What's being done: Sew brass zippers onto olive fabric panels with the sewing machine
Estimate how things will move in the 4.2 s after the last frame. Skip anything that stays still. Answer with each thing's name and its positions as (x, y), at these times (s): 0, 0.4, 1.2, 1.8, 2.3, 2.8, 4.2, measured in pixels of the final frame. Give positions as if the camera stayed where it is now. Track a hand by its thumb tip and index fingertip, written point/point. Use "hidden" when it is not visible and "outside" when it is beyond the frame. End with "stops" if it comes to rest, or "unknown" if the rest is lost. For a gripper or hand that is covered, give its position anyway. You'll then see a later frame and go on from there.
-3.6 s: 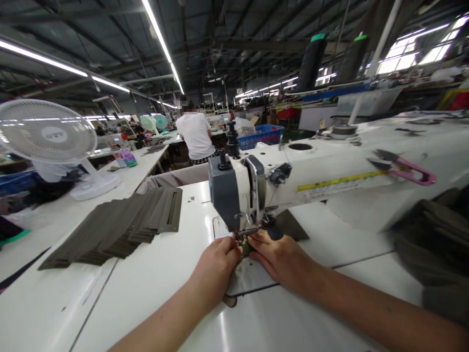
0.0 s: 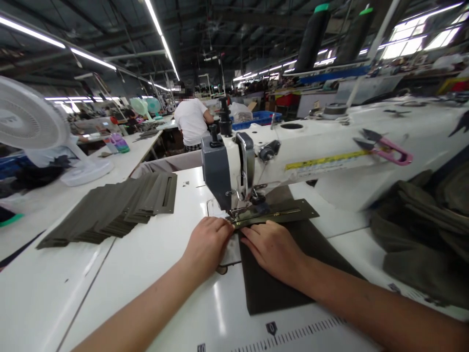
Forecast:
olive fabric panel with brass zipper: (282, 244) (283, 236) (277, 236) (275, 233) (274, 239) (253, 278) (272, 281)
left hand: (231, 234)/(234, 232) (234, 235)/(236, 234) (232, 229)/(233, 231) (228, 229)/(232, 232) (226, 227)/(231, 230) (237, 263)/(249, 258) (253, 250)/(257, 246)
right hand: (243, 236)/(241, 236) (244, 235)/(239, 221) (245, 222)/(238, 225) (244, 222)/(238, 227) (253, 224)/(246, 215) (278, 283)/(274, 299) (292, 255)/(266, 250)

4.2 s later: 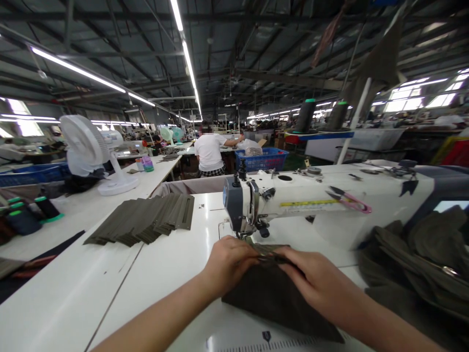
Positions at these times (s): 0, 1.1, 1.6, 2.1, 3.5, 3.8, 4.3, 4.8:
olive fabric panel with brass zipper: (270, 284) (264, 267) (280, 266) (278, 288) (273, 291) (276, 293) (275, 288) (274, 284)
left hand: (257, 260)/(261, 258) (252, 235)/(248, 241) (246, 241)/(243, 246) (244, 288)/(257, 278) (240, 276)/(246, 252) (246, 277)/(253, 261) (244, 278)/(253, 262) (242, 287)/(256, 272)
right hand: (284, 265)/(267, 261) (267, 269)/(258, 269) (257, 270)/(249, 261) (267, 240)/(263, 238) (258, 261)/(249, 248) (257, 261)/(249, 248) (259, 259)/(249, 247) (266, 273)/(253, 264)

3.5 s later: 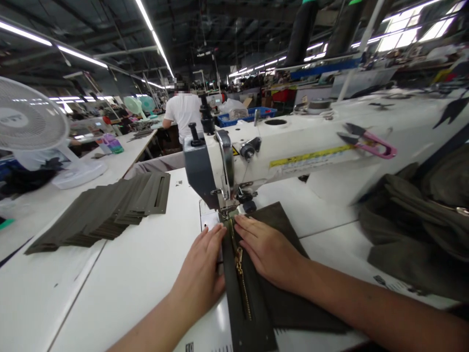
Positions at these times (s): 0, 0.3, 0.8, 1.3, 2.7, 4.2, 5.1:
olive fabric panel with brass zipper: (262, 274) (266, 274) (265, 269) (264, 266) (264, 257) stops
left hand: (223, 262)/(228, 233) (229, 263)/(238, 242) (227, 265)/(238, 243) (225, 276)/(242, 255) (245, 292)/(236, 273) (246, 307)/(246, 291) (240, 292)/(244, 287)
right hand: (243, 241)/(232, 227) (243, 241)/(233, 227) (245, 238)/(233, 225) (253, 256)/(237, 246) (248, 258)/(265, 275) (250, 292)/(238, 273) (243, 258)/(234, 240)

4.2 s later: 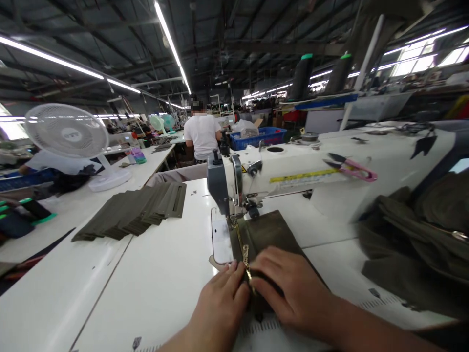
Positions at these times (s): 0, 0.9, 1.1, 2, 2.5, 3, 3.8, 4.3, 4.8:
olive fabric panel with brass zipper: (264, 254) (264, 258) (261, 249) (253, 231) (253, 232) (254, 231) (259, 228) stops
left hand: (248, 294)/(249, 286) (244, 283)/(247, 283) (242, 276)/(246, 277) (234, 243)/(239, 246) (232, 243)/(240, 243) (229, 244)/(237, 244) (232, 241)/(239, 240) (231, 238)/(237, 238) (231, 247)/(240, 245)
right hand: (252, 280)/(243, 267) (248, 258)/(241, 243) (247, 253)/(239, 239) (240, 227)/(237, 229) (241, 225)/(244, 228) (244, 223)/(243, 227) (247, 246)/(238, 233) (246, 240)/(236, 231) (245, 246)/(235, 242)

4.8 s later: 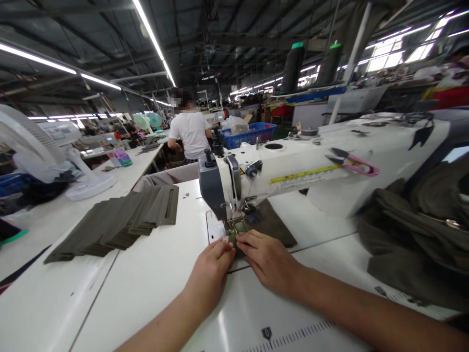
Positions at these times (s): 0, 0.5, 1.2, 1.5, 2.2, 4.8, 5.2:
olive fabric panel with brass zipper: (258, 228) (257, 223) (254, 222) (254, 221) (253, 221) (271, 252) (276, 253)
left hand: (232, 255)/(240, 252) (233, 246)/(238, 245) (231, 245)/(237, 244) (232, 240)/(236, 242) (231, 242)/(233, 243) (302, 285)/(306, 263) (238, 257)/(243, 255)
right hand: (246, 252)/(235, 248) (245, 243)/(233, 238) (243, 239)/(234, 235) (243, 236)/(235, 235) (243, 235)/(234, 237) unknown

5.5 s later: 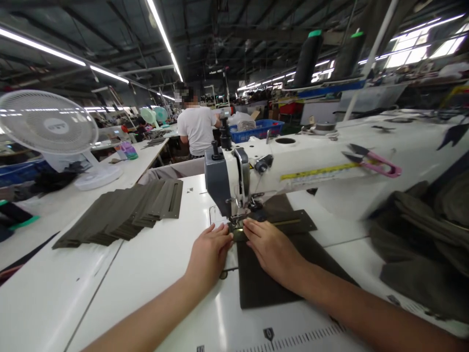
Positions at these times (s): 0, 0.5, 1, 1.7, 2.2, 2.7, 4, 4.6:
olive fabric panel with brass zipper: (278, 246) (279, 244) (277, 241) (275, 238) (274, 237) (300, 277) outside outside
left hand: (231, 239)/(238, 237) (233, 236)/(239, 238) (231, 232)/(237, 233) (230, 231)/(236, 229) (231, 234)/(237, 234) (228, 273)/(240, 251) outside (204, 345)/(200, 290)
right hand: (251, 240)/(242, 231) (250, 236)/(242, 235) (248, 231)/(241, 232) (247, 229)/(240, 231) (248, 229)/(242, 234) (276, 289)/(270, 247) outside (276, 279)/(281, 276)

